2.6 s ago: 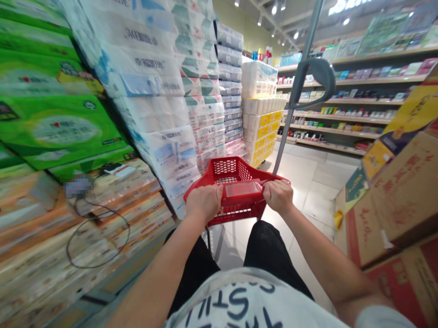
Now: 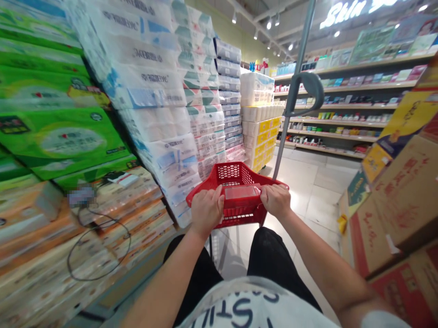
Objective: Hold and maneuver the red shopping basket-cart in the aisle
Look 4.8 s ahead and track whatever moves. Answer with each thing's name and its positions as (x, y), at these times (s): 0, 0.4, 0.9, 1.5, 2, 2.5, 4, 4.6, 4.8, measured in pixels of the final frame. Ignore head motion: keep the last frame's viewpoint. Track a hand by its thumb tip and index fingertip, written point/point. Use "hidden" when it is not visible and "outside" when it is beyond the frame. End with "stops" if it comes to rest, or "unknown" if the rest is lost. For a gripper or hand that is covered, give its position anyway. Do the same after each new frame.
red shopping cart: (236, 192) (236, 193) (235, 193) (234, 193) (234, 193) (234, 194) (226, 194) stops
white wiping cloth: hidden (223, 200) (222, 215) (218, 217) (219, 217) (218, 218) (234, 196) (232, 202) (230, 201)
left hand: (223, 194)/(220, 185) (225, 194)/(219, 179) (224, 194)/(219, 180) (221, 191)/(218, 185) (222, 193)/(220, 187) (219, 192)/(218, 186) (210, 199)/(209, 205) stops
right hand: (264, 189)/(263, 193) (264, 189)/(263, 194) (262, 190)/(262, 195) (261, 191)/(261, 197) (260, 191)/(261, 197) (260, 191)/(260, 196) (246, 195)/(242, 193) (224, 193)/(228, 191) (223, 191)/(228, 191)

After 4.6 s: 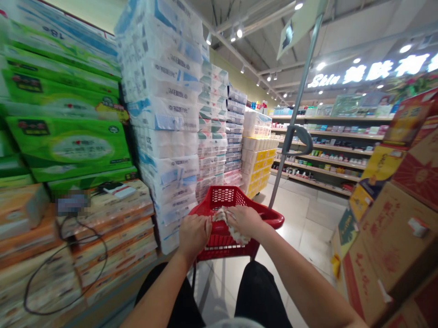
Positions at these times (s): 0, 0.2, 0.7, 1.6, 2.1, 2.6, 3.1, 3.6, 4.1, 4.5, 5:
white wiping cloth: (231, 226) (230, 225) (226, 227) (222, 215) (223, 217) (219, 212) (217, 224) (223, 215) (229, 214) (235, 213) (238, 214)
right hand: (225, 215)/(228, 214) (224, 213)/(228, 214) (225, 225)/(218, 216) (225, 220)/(222, 213) (229, 224)/(223, 220) (220, 214)/(221, 216) (224, 235)/(215, 225) (227, 220)/(225, 216) (232, 215)/(231, 216) (236, 211)/(237, 216) (237, 209)/(241, 218)

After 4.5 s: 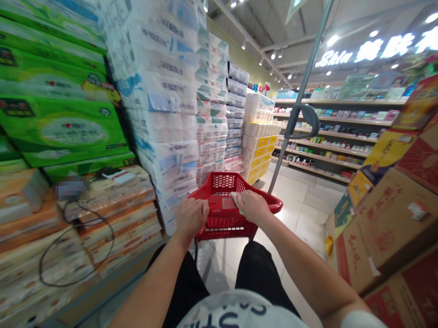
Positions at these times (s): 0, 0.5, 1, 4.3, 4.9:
red shopping cart: (227, 205) (228, 205) (227, 205) (232, 197) (232, 198)
white wiping cloth: (235, 198) (238, 199) (230, 200) (223, 188) (223, 189)
right hand: (237, 196)/(238, 200) (238, 194)/(242, 203) (233, 201)/(231, 198) (224, 188)/(223, 191) (224, 188)/(222, 189)

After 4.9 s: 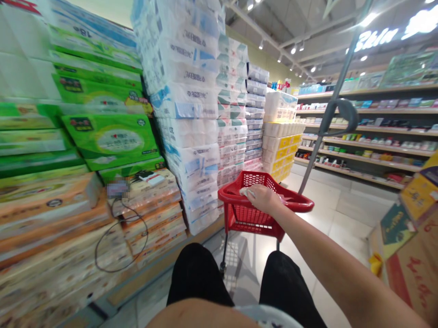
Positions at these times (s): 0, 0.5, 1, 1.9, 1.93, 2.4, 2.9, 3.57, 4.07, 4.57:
white wiping cloth: (247, 193) (251, 190) (252, 190) (265, 191) (265, 191) (256, 194) (263, 190) (263, 192) (265, 191) hidden
right hand: (247, 192)/(245, 193) (251, 190)/(251, 194) (253, 193)/(251, 191) (264, 190)/(267, 194) (265, 190)/(268, 193) (259, 197)/(251, 191) (263, 189)/(265, 193) (264, 188)/(266, 195) (268, 191)/(268, 195) unknown

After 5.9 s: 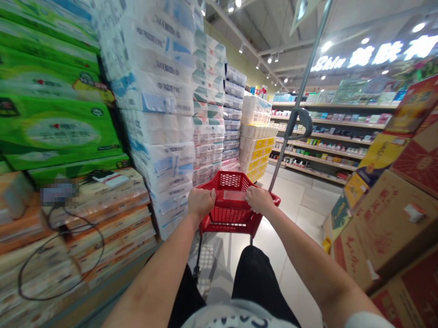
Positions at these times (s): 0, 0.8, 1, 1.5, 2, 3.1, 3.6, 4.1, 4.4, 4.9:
white wiping cloth: (248, 196) (253, 204) (249, 199) (250, 200) hidden (244, 206) (234, 200) (229, 200) (230, 204) (240, 205)
left hand: (216, 190)/(210, 198) (215, 190)/(210, 197) (215, 190)/(209, 197) (214, 190)/(208, 198) (212, 190)/(207, 198) (232, 189)/(236, 188) (225, 185)/(229, 186) (223, 185)/(226, 186) stops

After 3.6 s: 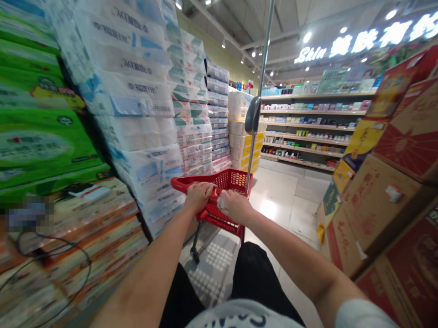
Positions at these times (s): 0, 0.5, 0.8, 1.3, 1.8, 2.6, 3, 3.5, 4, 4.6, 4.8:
red shopping cart: (221, 198) (219, 198) (219, 199) (218, 198) (218, 198) (214, 196) (221, 191) (232, 188) (240, 189) (243, 192) (242, 194)
white wiping cloth: (222, 201) (217, 202) (219, 206) (229, 206) (227, 208) (224, 209) (237, 205) (240, 198) (235, 195) (227, 156) (224, 168)
left hand: (212, 187)/(217, 188) (210, 187)/(214, 187) (209, 187)/(214, 188) (208, 187)/(213, 188) (216, 195)/(216, 202) (218, 200)/(217, 207) (230, 200)/(229, 206) (224, 193)/(224, 200) (215, 186)/(216, 193) (208, 185)/(212, 190) (208, 183)/(210, 189)
right hand: (221, 210)/(222, 200) (220, 204)/(219, 201) (213, 211)/(222, 203) (223, 206)/(225, 200) (228, 216)/(223, 205) (228, 216)/(222, 203) (237, 210)/(234, 198) (240, 196)/(241, 186) (237, 200)/(234, 188) (229, 162)/(225, 152) (228, 172)/(220, 164)

